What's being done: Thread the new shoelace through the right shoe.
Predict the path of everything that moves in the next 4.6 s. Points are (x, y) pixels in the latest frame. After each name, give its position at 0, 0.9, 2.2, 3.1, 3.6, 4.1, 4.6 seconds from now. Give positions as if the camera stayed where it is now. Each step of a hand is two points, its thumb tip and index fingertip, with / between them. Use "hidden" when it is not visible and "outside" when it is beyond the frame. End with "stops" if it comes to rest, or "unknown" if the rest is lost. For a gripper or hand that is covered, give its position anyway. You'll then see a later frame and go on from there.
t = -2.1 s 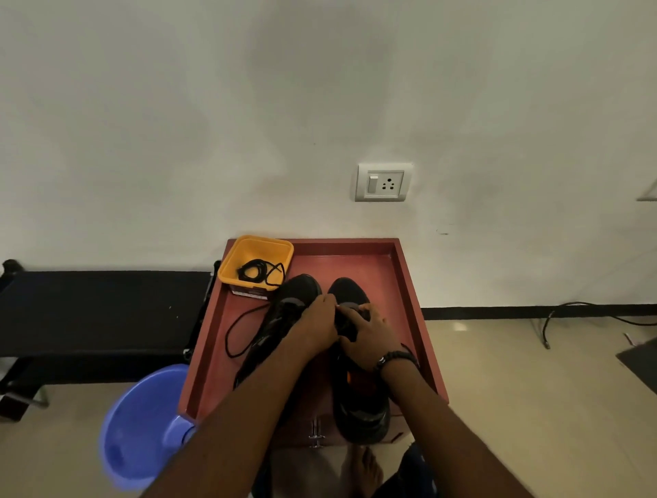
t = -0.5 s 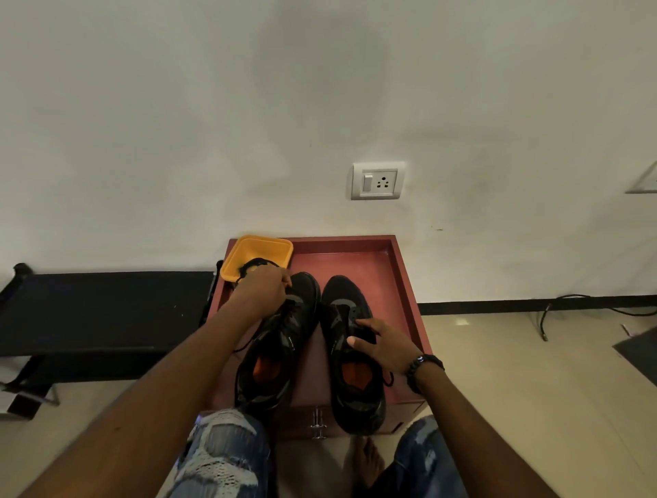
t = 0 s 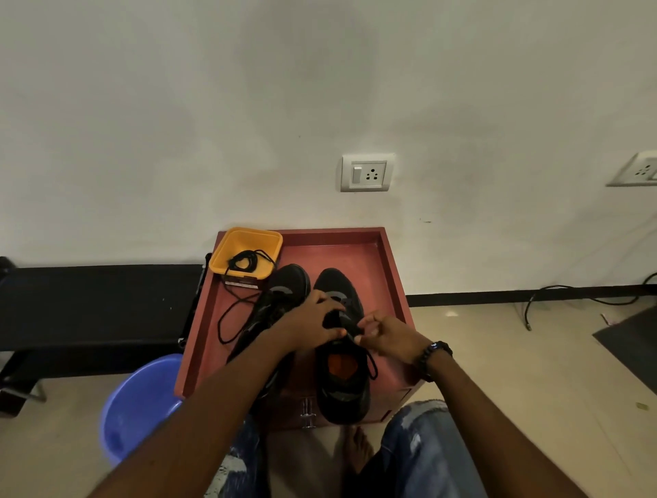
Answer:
long black shoelace: (361, 335) (374, 283) (255, 267) (331, 256) (337, 245) (348, 267) (348, 269)
left hand: (343, 332)/(342, 307) (355, 323)/(349, 317) (251, 272)/(244, 269) (309, 276)/(302, 249) (286, 242)/(285, 253) (356, 284)/(349, 269) (327, 255)/(329, 258)
right hand: (358, 341)/(358, 329) (394, 259)/(385, 254) (254, 263)/(255, 276) (335, 234)/(325, 242) (387, 243)/(383, 241) (343, 268)/(366, 255) (360, 288)/(364, 297)

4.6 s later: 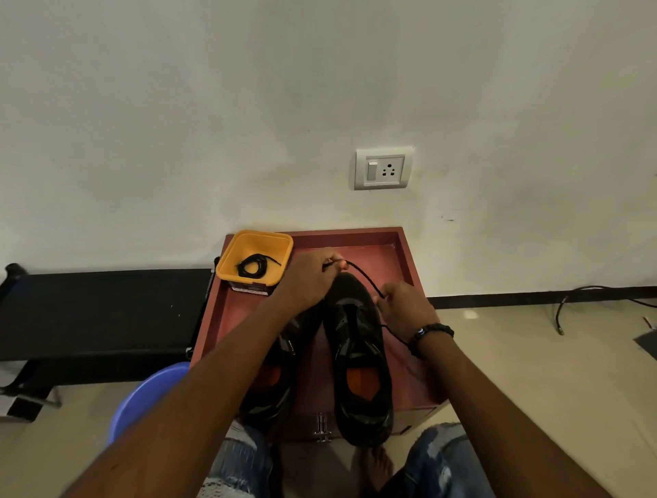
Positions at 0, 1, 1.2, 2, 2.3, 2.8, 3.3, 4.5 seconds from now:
long black shoelace: (364, 275) (383, 278) (379, 275) (380, 277) (366, 260) (381, 285) (372, 297) (346, 302)
left hand: (341, 261)/(343, 264) (356, 309)/(356, 302) (359, 309)/(360, 304) (358, 306)/(359, 300) (363, 307)/(361, 304) (345, 299)/(345, 308) (350, 310)/(349, 311) (344, 316)/(339, 301)
right hand: (377, 296)/(382, 306) (371, 303)/(369, 303) (369, 302)/(370, 303) (366, 300)/(366, 301) (365, 270)/(365, 270) (368, 308)/(374, 283) (356, 310)/(354, 308) (356, 304)/(355, 307)

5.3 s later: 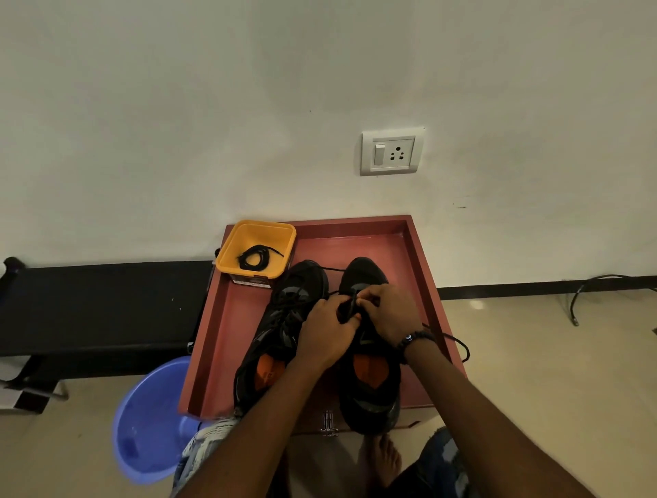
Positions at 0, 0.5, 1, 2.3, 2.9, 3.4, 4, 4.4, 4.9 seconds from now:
long black shoelace: (354, 299) (355, 295) (332, 294) (349, 312) (327, 350) (338, 331) (333, 354) (351, 321) (313, 321)
left hand: (357, 313)/(351, 295) (352, 292)/(349, 295) (314, 278)/(319, 277) (350, 308)/(330, 310) (331, 321)/(331, 329) (339, 312)/(341, 326) (352, 316)/(344, 337) (355, 309)/(344, 330) (310, 315)/(312, 333)
right hand: (360, 298)/(357, 297) (363, 296)/(368, 285) (360, 316)/(375, 283) (354, 321)/(372, 286) (353, 323)/(369, 277) (354, 323)/(364, 295) (351, 318)/(360, 275) (358, 318)/(362, 281) (354, 322)/(368, 273)

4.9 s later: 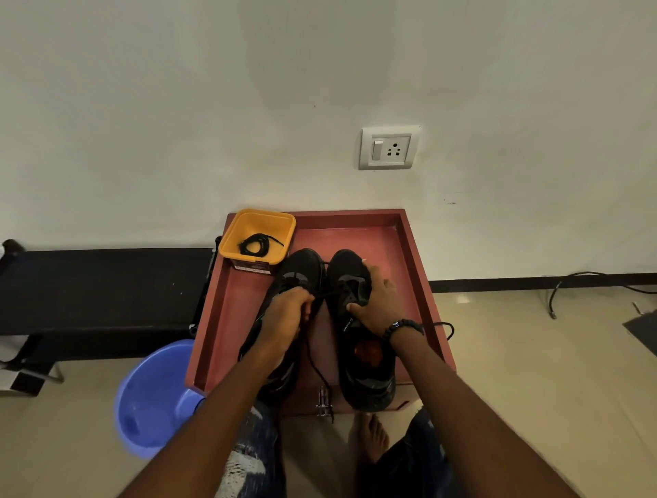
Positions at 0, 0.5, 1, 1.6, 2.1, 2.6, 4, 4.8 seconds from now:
long black shoelace: (314, 301) (342, 293) (318, 308) (344, 301) (342, 294) (356, 274) (367, 275) (388, 246)
left hand: (311, 296)/(313, 311) (340, 286)/(342, 304) (313, 304)/(314, 317) (342, 298)/(338, 302) (339, 289)/(338, 296) (323, 293)/(320, 307) (375, 277)/(361, 277) (356, 298)/(350, 295)
right hand: (351, 305)/(364, 260) (352, 304)/(351, 273) (351, 305)/(359, 267) (354, 303)/(355, 277) (350, 296)/(353, 273) (353, 275)/(361, 267) (368, 281)/(370, 292) (381, 270)/(396, 275)

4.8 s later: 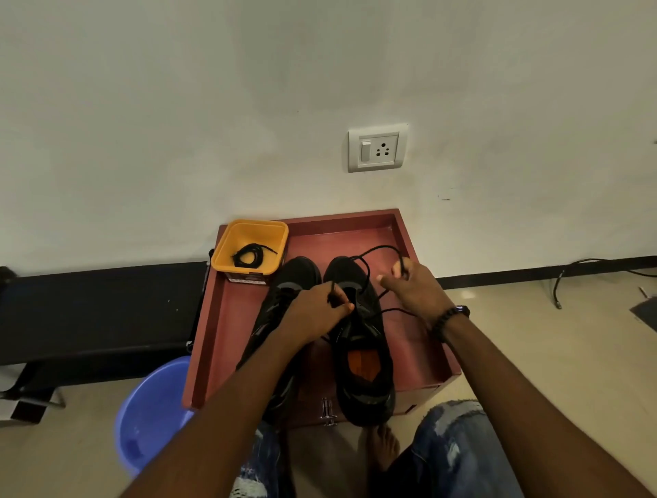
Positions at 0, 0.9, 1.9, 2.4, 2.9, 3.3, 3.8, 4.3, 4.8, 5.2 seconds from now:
long black shoelace: (382, 249) (374, 291) (362, 296) (366, 291) (357, 295) (350, 315) (355, 305) (345, 321) (350, 293) (340, 305)
left hand: (353, 305)/(347, 302) (358, 309)/(356, 301) (355, 297)/(357, 292) (353, 297)/(355, 293) (343, 304)/(354, 307) (343, 314)/(349, 321) (356, 336)/(339, 315) (346, 327)/(332, 306) (350, 316)/(339, 298) (332, 304)/(335, 294)
right hand: (377, 274)/(392, 278) (369, 295)/(362, 293) (370, 290)/(367, 296) (361, 297)/(363, 289) (349, 333)/(356, 287) (355, 318)/(363, 280) (363, 304)/(360, 302) (345, 312)/(336, 306) (361, 291)/(354, 293) (351, 300)/(349, 305)

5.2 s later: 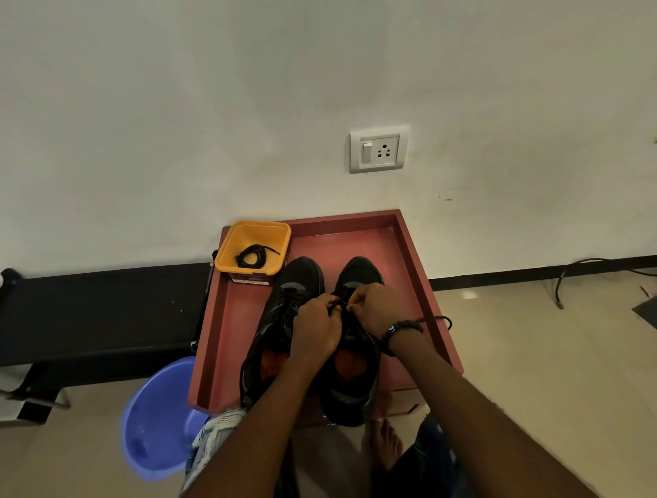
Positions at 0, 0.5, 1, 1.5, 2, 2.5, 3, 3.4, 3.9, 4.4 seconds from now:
black sneaker with orange insole: (352, 343) (354, 343) (356, 344) (360, 345) stops
long black shoelace: (343, 304) (343, 300) (325, 298) (338, 313) (343, 304) (332, 285) (344, 292) (346, 300) (340, 292) (351, 266)
left hand: (334, 303)/(337, 294) (336, 298)/(339, 297) (313, 289)/(320, 286) (326, 312)/(332, 313) (329, 297)/(334, 301) (308, 270)/(311, 271) (356, 293)/(348, 287) (355, 289)/(343, 271) (356, 323)/(343, 292) (362, 319)/(352, 301)
right hand: (353, 299)/(352, 305) (349, 298)/(349, 302) (352, 319)/(358, 292) (360, 314)/(371, 297) (356, 305)/(358, 299) (349, 283)/(347, 273) (366, 310)/(346, 295) (346, 310)/(347, 300) (347, 278)/(347, 279) (355, 247)/(356, 248)

